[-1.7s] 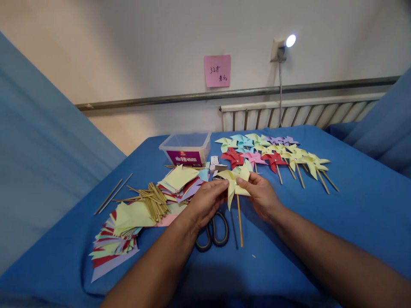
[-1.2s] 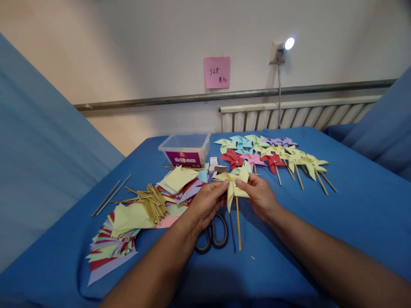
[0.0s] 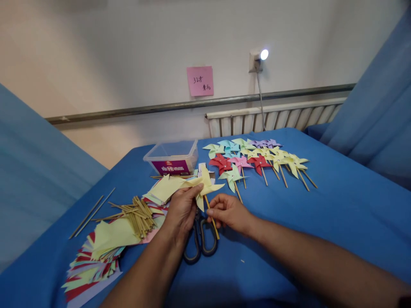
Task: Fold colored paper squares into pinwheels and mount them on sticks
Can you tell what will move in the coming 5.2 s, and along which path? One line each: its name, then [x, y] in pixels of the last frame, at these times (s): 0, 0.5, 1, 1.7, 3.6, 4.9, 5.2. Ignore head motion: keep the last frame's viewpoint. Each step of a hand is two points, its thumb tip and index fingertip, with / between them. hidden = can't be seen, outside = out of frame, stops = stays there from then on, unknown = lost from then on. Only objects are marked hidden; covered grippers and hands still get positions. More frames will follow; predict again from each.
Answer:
yellow paper pinwheel on a stick: [205, 187] [208, 186] [251, 169] [246, 170] stops
left hand: [207, 184]/[205, 185] [210, 184]/[210, 185] [214, 189]/[214, 185] [219, 194]/[219, 190] [172, 194]/[167, 201] [185, 190]/[172, 189] unknown
right hand: [204, 213]/[211, 209] [206, 209]/[215, 210] [250, 183]/[258, 190] [250, 182]/[256, 189] [200, 216]/[203, 220] [199, 223]/[200, 226] [200, 223]/[200, 227]

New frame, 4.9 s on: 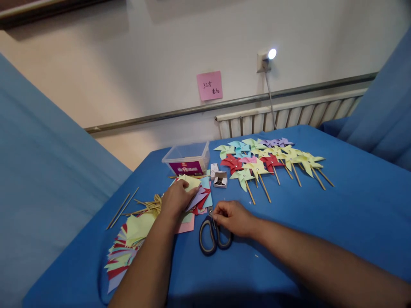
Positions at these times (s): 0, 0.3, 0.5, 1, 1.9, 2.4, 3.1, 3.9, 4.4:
yellow paper square with diagonal slits: [189, 183] [188, 181] [187, 180] [172, 175] [231, 176] [226, 183] [224, 185] [217, 182] [219, 183]
right hand: [213, 217]/[214, 220] [214, 218]/[215, 221] [214, 218]/[215, 221] [212, 214]/[214, 218] [236, 176]/[233, 173] [230, 181]/[229, 177] [228, 184]/[228, 180] [224, 192]/[224, 193] [228, 188]/[229, 193]

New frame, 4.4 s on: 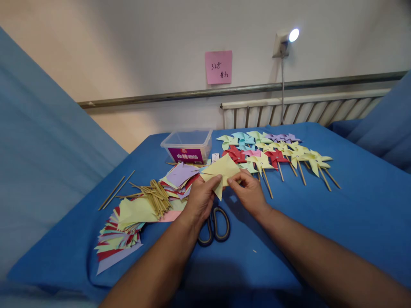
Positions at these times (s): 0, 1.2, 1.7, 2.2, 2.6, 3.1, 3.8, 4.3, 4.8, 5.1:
yellow paper square with diagonal slits: [222, 173] [222, 174] [224, 176] [233, 193] [229, 183] [229, 179] [218, 173] [221, 175] stops
left hand: [225, 175]/[222, 165] [229, 178]/[226, 165] [227, 181]/[226, 172] unknown
right hand: [229, 180]/[230, 185] [229, 180]/[230, 187] [232, 176]/[238, 166] [230, 192]/[229, 178] [230, 181]/[233, 175] [231, 177]/[235, 172] [224, 190]/[223, 188] [232, 181]/[234, 187] stops

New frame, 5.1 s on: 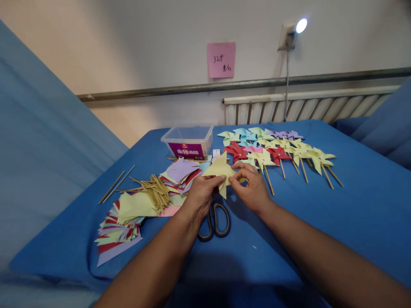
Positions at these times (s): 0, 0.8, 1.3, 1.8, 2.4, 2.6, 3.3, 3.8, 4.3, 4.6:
yellow paper square with diagonal slits: [223, 172] [233, 186] [234, 172] [232, 175] [219, 168] [223, 170] [226, 172] [225, 176] [226, 177] [229, 175]
left hand: [230, 178]/[227, 176] [233, 191]/[233, 185] [231, 177]/[232, 172] [232, 179]/[231, 172] [219, 172]/[218, 163] [225, 175]/[225, 171] [229, 177]/[228, 171] [230, 178]/[228, 174] stops
right hand: [232, 178]/[234, 184] [227, 187]/[231, 177] [234, 169]/[240, 164] [231, 173]/[236, 169] [226, 186]/[223, 182] [228, 181]/[229, 184] [235, 176]/[236, 179] [232, 178]/[235, 183] [231, 179]/[234, 184] [232, 177]/[236, 169]

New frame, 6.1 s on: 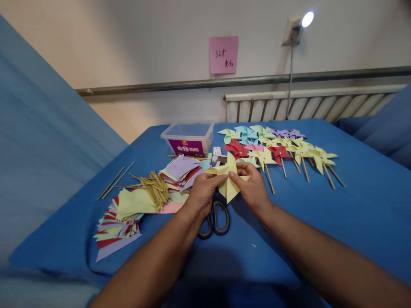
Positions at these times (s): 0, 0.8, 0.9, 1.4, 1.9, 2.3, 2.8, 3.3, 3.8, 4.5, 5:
yellow paper square with diagonal slits: [229, 175] [224, 171] [225, 171] [226, 173] [226, 173] [203, 160] [205, 162] [205, 162] [206, 163] [209, 163] [212, 165]
left hand: [231, 176]/[231, 174] [228, 175]/[227, 172] [229, 175]/[228, 173] [229, 176]/[226, 177] [227, 175]/[226, 172] [204, 162]/[201, 162] [206, 165]/[204, 165] [206, 165]/[205, 164] [208, 165]/[206, 165] [210, 165]/[209, 163] [214, 167]/[214, 167]
right hand: [231, 173]/[235, 166] [229, 177]/[231, 181] [230, 176]/[231, 181] [229, 176]/[232, 180] [230, 174]/[233, 178] [231, 172]/[229, 171] [220, 168]/[218, 165] [222, 167]/[218, 165] [222, 164]/[222, 165] [232, 185]/[231, 187] [234, 189]/[232, 191]

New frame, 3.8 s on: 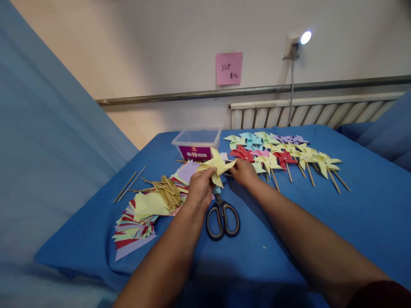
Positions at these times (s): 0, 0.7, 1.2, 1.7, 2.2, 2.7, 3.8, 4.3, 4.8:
yellow paper square with diagonal slits: [217, 166] [220, 166] [223, 168] [223, 168] [225, 168] [225, 169] [227, 169] [227, 169] [230, 171]
small metal pin: hidden [237, 189] hidden hidden hidden hidden hidden hidden [238, 181]
left hand: [219, 168]/[217, 168] [222, 168]/[220, 167] [225, 170]/[224, 170] [226, 170]/[225, 170] [227, 169]/[226, 169] [228, 170]/[227, 168] [228, 171]/[228, 168] [229, 171]/[228, 168] [233, 173]/[231, 173]
right hand: [230, 168]/[230, 169] [241, 188]/[239, 190] [242, 191]/[240, 194] [242, 193]/[239, 193] [242, 192]/[237, 191] [243, 195]/[240, 196] [246, 193]/[243, 194] [245, 190]/[246, 193] [242, 182]/[242, 185]

